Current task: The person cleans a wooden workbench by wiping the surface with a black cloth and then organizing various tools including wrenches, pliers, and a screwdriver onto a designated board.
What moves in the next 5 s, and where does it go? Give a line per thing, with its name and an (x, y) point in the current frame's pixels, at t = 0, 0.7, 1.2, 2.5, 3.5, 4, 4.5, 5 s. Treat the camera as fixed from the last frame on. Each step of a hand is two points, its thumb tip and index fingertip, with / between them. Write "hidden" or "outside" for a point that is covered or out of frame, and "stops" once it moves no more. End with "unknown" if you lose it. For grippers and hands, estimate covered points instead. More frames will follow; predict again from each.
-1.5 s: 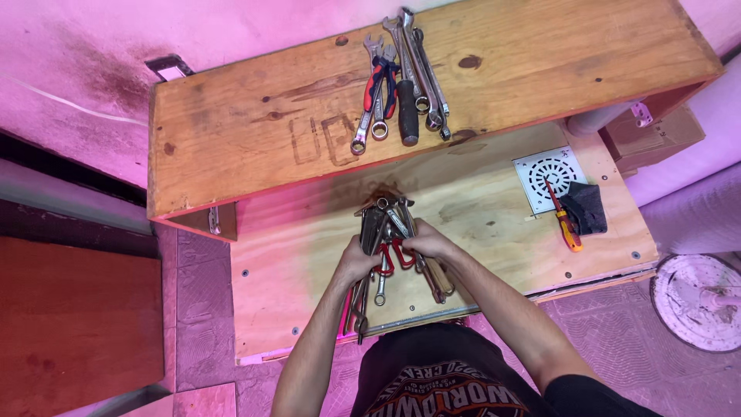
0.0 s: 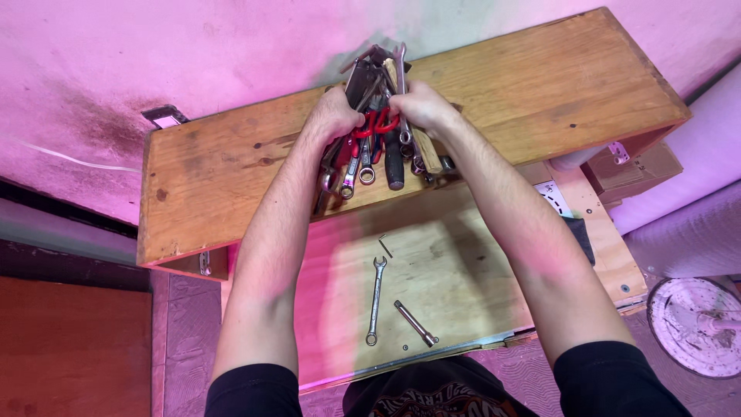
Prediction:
silver combination wrench: (376, 301) (376, 301) (376, 301) (360, 288) (369, 129) (361, 150) stops
metal socket extension bar: (416, 323) (416, 323) (416, 323) (417, 265) (429, 249) (428, 104) (393, 99) (411, 111)
small hex key: (384, 246) (384, 246) (384, 246) (384, 246) (412, 251) (418, 104) (399, 87) hidden
left hand: (359, 123)/(358, 107) (368, 116)/(357, 89) (333, 115)/(319, 92) (361, 291)/(364, 291) (373, 159)/(373, 130) (397, 219)/(403, 205) (358, 339)/(359, 331) (362, 341)/(365, 334)
right hand: (396, 110)/(385, 99) (375, 103)/(385, 94) (402, 117)/(411, 92) (408, 273)/(415, 268) (417, 261)/(424, 257) (413, 123)/(425, 120) (402, 113)/(404, 101) (415, 114)/(424, 93)

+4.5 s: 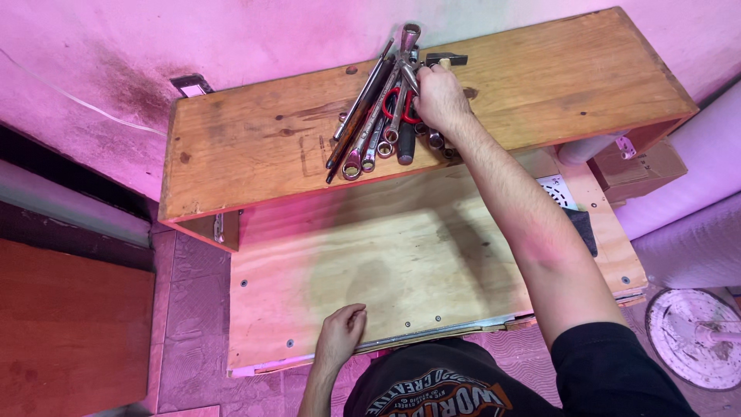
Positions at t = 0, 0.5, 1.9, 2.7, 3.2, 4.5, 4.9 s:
metal socket extension bar: (412, 81) (428, 94) (428, 94) (428, 94) (428, 94) hidden hidden
red and yellow screwdriver: hidden hidden (544, 245) (419, 94) stops
black cloth: (582, 229) (582, 229) (582, 229) (582, 229) (578, 225) (474, 280) (472, 277)
left hand: (363, 314)/(365, 307) (367, 317)/(370, 310) (401, 294)/(390, 279) (399, 297)/(390, 282) (395, 287)/(390, 280) (409, 296)/(409, 289) (380, 321)/(363, 298)
right hand: (419, 96)/(422, 85) (433, 95)/(443, 75) (534, 256)/(547, 255) (429, 243)/(421, 238) (553, 235)/(580, 219) (483, 264)/(496, 240) (426, 310)/(433, 282)

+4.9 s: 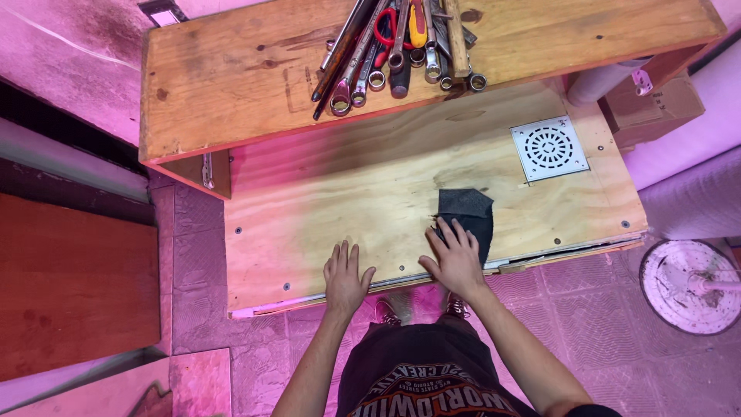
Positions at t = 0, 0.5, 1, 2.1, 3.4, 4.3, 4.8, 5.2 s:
black cloth: (467, 221) (536, 205) (537, 204) (537, 204) (537, 204) (537, 204) (534, 203) (480, 219)
left hand: (374, 267)/(357, 246) (373, 268)/(358, 248) (378, 243)/(404, 217) (300, 248)/(357, 193) (410, 289)/(415, 224) (428, 232)/(432, 225) (458, 222)/(460, 218) (446, 200)/(427, 172)
right hand: (420, 256)/(427, 230) (479, 222)/(491, 201) (470, 207)/(430, 195) (565, 195)/(471, 167) (444, 279)/(420, 236) (481, 213)/(479, 207) (517, 197)/(522, 194) (452, 201)/(456, 191)

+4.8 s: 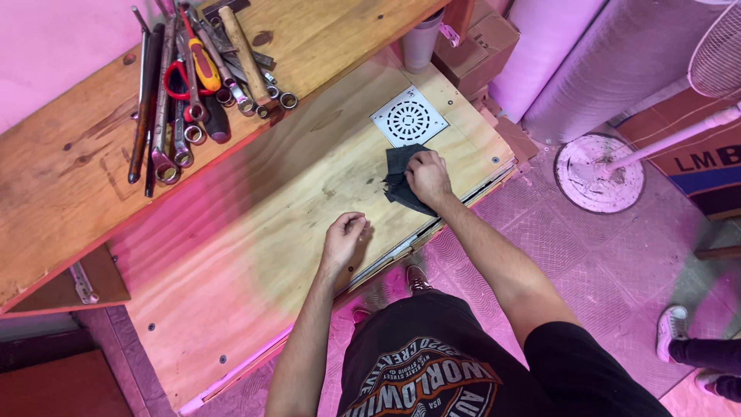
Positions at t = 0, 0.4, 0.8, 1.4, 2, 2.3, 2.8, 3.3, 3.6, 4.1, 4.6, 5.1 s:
black cloth: (408, 178) (347, 222) (281, 262) (240, 268) (225, 300) (243, 228) (271, 263) (269, 288) (254, 290) (263, 281) (296, 264) (271, 250)
left hand: (364, 219)/(365, 214) (336, 208)/(310, 189) (251, 233)/(253, 229) (244, 243)/(242, 233) (277, 259)/(250, 243) (218, 243)/(216, 240) (286, 316)/(287, 305) (241, 307)/(228, 295) (328, 322)/(299, 304) (335, 285)/(302, 267) (282, 269)/(284, 267) (299, 236)/(296, 226)
right hand: (406, 173)/(409, 169) (339, 207)/(339, 196) (312, 243)/(302, 225) (318, 235)/(314, 225) (269, 224)/(265, 220) (278, 143)/(271, 142) (361, 249)/(353, 243) (308, 215)/(301, 204) (333, 258)/(318, 247) (319, 235)/(319, 230) (345, 193)/(343, 190) (304, 219)/(293, 211)

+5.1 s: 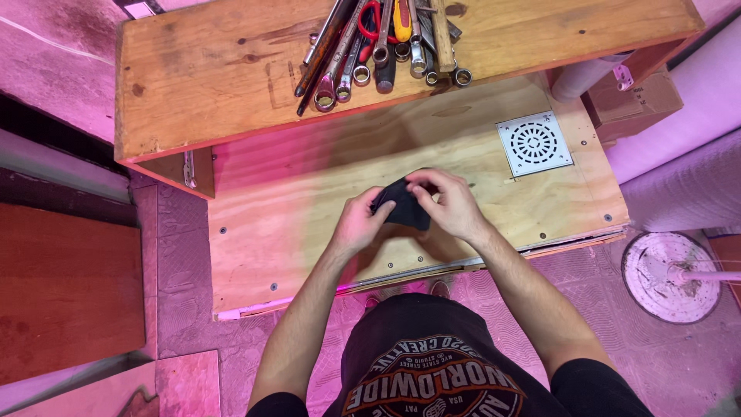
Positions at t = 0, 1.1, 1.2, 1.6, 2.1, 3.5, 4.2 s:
black cloth: (402, 205) (391, 238) (402, 233) (396, 224) (409, 202) (361, 225) (358, 227)
left hand: (393, 204)/(395, 194) (352, 249)/(345, 234) (350, 249)/(344, 233) (350, 249)/(345, 234) (350, 249)/(345, 234) (337, 245)/(339, 231) (324, 243)/(323, 228)
right hand: (412, 190)/(406, 178) (385, 258)/(380, 240) (399, 252)/(401, 230) (377, 225)/(377, 204) (396, 206)/(395, 183) (349, 250)/(341, 219) (347, 256)/(337, 224)

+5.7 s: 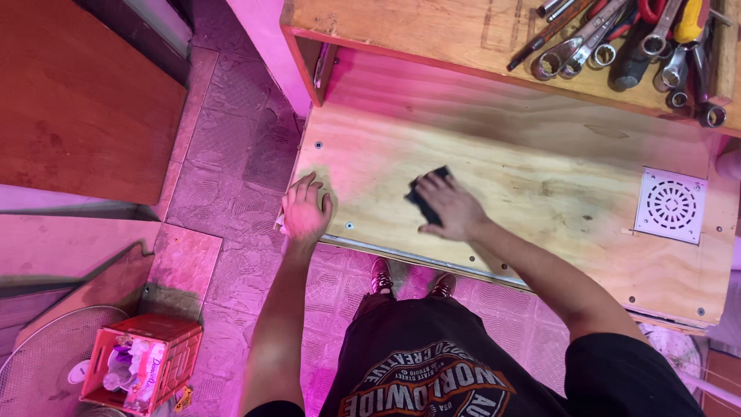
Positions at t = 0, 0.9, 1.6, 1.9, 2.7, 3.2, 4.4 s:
black cloth: (433, 196) (363, 164) (340, 163) (386, 173) (373, 128) (341, 221) (391, 226)
left hand: (327, 195)/(321, 185) (322, 196)/(321, 186) (319, 192)/(320, 187) (315, 193)/(315, 192) (279, 194)/(284, 192) (314, 180)/(312, 173) (351, 170)/(357, 157)
right hand: (417, 234)/(414, 185) (343, 203)/(343, 156) (328, 201)/(325, 156) (376, 187)/(364, 164) (361, 135)/(356, 115) (344, 243)/(323, 233) (386, 253)/(369, 231)

